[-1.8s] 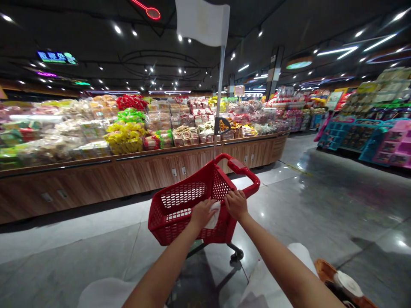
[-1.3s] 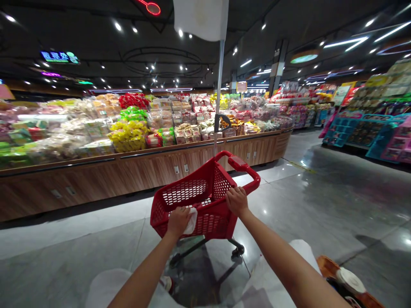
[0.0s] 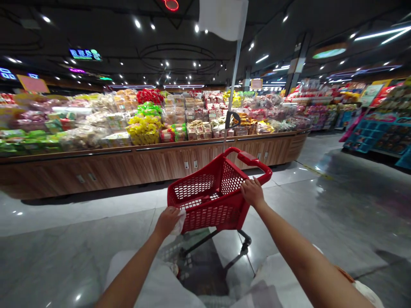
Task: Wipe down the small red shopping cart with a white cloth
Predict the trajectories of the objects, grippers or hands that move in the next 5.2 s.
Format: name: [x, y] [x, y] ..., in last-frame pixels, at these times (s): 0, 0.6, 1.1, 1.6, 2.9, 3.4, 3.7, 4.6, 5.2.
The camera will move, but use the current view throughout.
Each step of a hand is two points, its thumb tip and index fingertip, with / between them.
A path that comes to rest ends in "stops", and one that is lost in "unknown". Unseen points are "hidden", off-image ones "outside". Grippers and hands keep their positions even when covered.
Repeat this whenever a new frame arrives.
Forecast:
small red shopping cart: [215, 198] [219, 195] [221, 197] [223, 191] [223, 190] [221, 190] stops
white cloth: [179, 224] [198, 230] [196, 229] [195, 215] [214, 223] [209, 225] [209, 235] [212, 220] [217, 217]
left hand: [184, 214]/[184, 213] [202, 227]/[202, 221] [203, 230]/[203, 224] [199, 212]/[197, 210] [221, 220]/[221, 218] [218, 223]/[212, 219] [219, 222]/[215, 219] [214, 221]/[212, 219] [211, 216]/[215, 217]
right hand: [241, 185]/[241, 188] [223, 212]/[216, 205] [230, 214]/[223, 207] [224, 214]/[221, 205] [229, 228]/[229, 222] [228, 227]/[227, 222] [230, 227]/[229, 221] [232, 223]/[230, 219] [234, 229]/[225, 219]

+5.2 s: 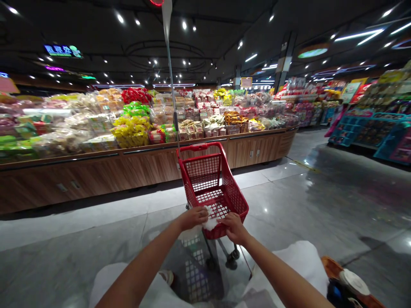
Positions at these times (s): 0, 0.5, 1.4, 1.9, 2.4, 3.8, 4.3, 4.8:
small red shopping cart: [212, 192] [211, 194] [197, 200] [194, 201] [190, 200] [196, 200] [203, 198] [209, 195]
white cloth: [210, 221] [196, 210] [197, 216] [192, 224] [209, 226] [181, 213] [171, 201] [177, 203]
left hand: [204, 219]/[207, 221] [203, 204]/[203, 203] [202, 194]/[201, 193] [199, 218]/[192, 209] [218, 217]/[214, 212] [187, 204]/[185, 203] [161, 207]/[172, 204] [179, 191]/[182, 189]
right hand: [228, 232]/[218, 222] [222, 219]/[221, 216] [226, 217]/[224, 213] [226, 218]/[224, 214] [221, 217]/[220, 214] [224, 209]/[222, 207] [236, 205]/[234, 203] [198, 194]/[193, 188]

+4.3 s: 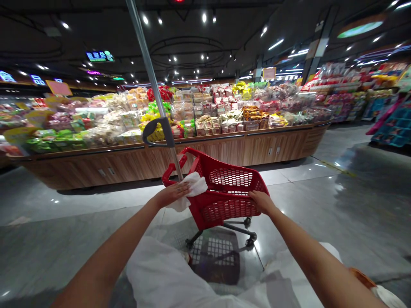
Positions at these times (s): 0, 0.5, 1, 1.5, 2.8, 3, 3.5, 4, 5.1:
small red shopping cart: [218, 190] [226, 187] [232, 186] [229, 182] [226, 178] [225, 178] [223, 178] [223, 179] [231, 182]
white cloth: [190, 189] [196, 191] [196, 193] [199, 174] [205, 183] [216, 181] [204, 172] [190, 189] [227, 194]
left hand: [182, 194]/[191, 192] [199, 181]/[201, 179] [196, 181]/[201, 178] [198, 172]/[202, 168] [214, 167]/[214, 167] [226, 171]/[226, 171] [208, 172]/[210, 172] [201, 168]/[201, 170] [225, 186]/[227, 187]
right hand: [251, 200]/[249, 198] [215, 185]/[210, 180] [217, 182]/[213, 181] [224, 182]/[227, 184] [233, 178]/[235, 184] [234, 179]/[235, 184] [235, 180]/[236, 185] [236, 179]/[238, 185] [240, 193]/[242, 199]

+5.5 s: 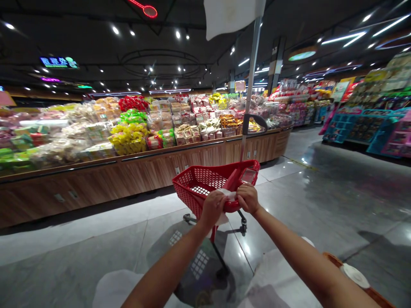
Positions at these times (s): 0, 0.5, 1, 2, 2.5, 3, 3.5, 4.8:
small red shopping cart: [212, 192] [212, 191] [211, 190] [207, 192] [206, 199] [199, 202] [195, 202] [205, 198]
white cloth: [223, 205] [216, 202] [212, 208] [210, 213] [197, 218] [217, 220] [178, 225] [188, 250]
left hand: [223, 197]/[226, 200] [211, 190]/[216, 195] [209, 192]/[213, 197] [215, 200]/[216, 195] [200, 206]/[201, 203] [223, 205]/[222, 198] [186, 213]/[186, 208] [188, 238]/[195, 230]
right hand: [236, 197]/[237, 203] [233, 195]/[234, 201] [227, 197]/[228, 201] [212, 199]/[216, 193] [228, 202]/[234, 203] [234, 187]/[238, 194] [226, 182]/[228, 185] [221, 208]/[215, 200]

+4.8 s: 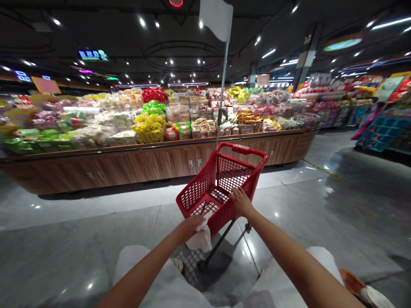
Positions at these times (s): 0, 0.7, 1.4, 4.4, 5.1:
small red shopping cart: [218, 191] [224, 189] [231, 190] [226, 191] [225, 190]
white cloth: [200, 237] [198, 215] [223, 227] [232, 222] [237, 204]
left hand: [200, 227]/[207, 220] [201, 219]/[200, 216] [227, 222]/[223, 217] [216, 216]/[211, 215] [214, 217]/[212, 218]
right hand: [234, 203]/[228, 195] [223, 230]/[222, 227] [230, 183]/[229, 186] [234, 225]/[231, 211] [239, 210]/[238, 198]

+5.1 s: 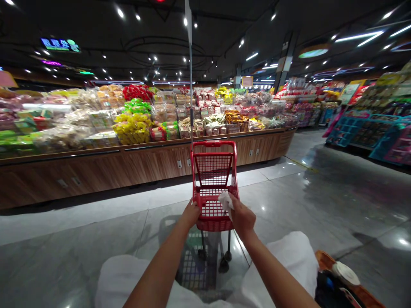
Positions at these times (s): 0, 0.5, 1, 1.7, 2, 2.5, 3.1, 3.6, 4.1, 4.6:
small red shopping cart: [215, 189] hidden hidden [214, 184] stops
white cloth: [226, 203] [229, 223] [231, 217] [216, 222] [230, 215] [237, 210] [239, 205] [240, 207] [234, 206] [234, 211]
right hand: [229, 208]/[227, 196] [231, 222]/[226, 205] [232, 202]/[230, 195] [220, 220]/[216, 212] [232, 215]/[228, 208] [239, 209]/[234, 204] [241, 206]/[234, 200] [242, 207]/[234, 201] [237, 199]/[230, 187] [237, 199]/[231, 196]

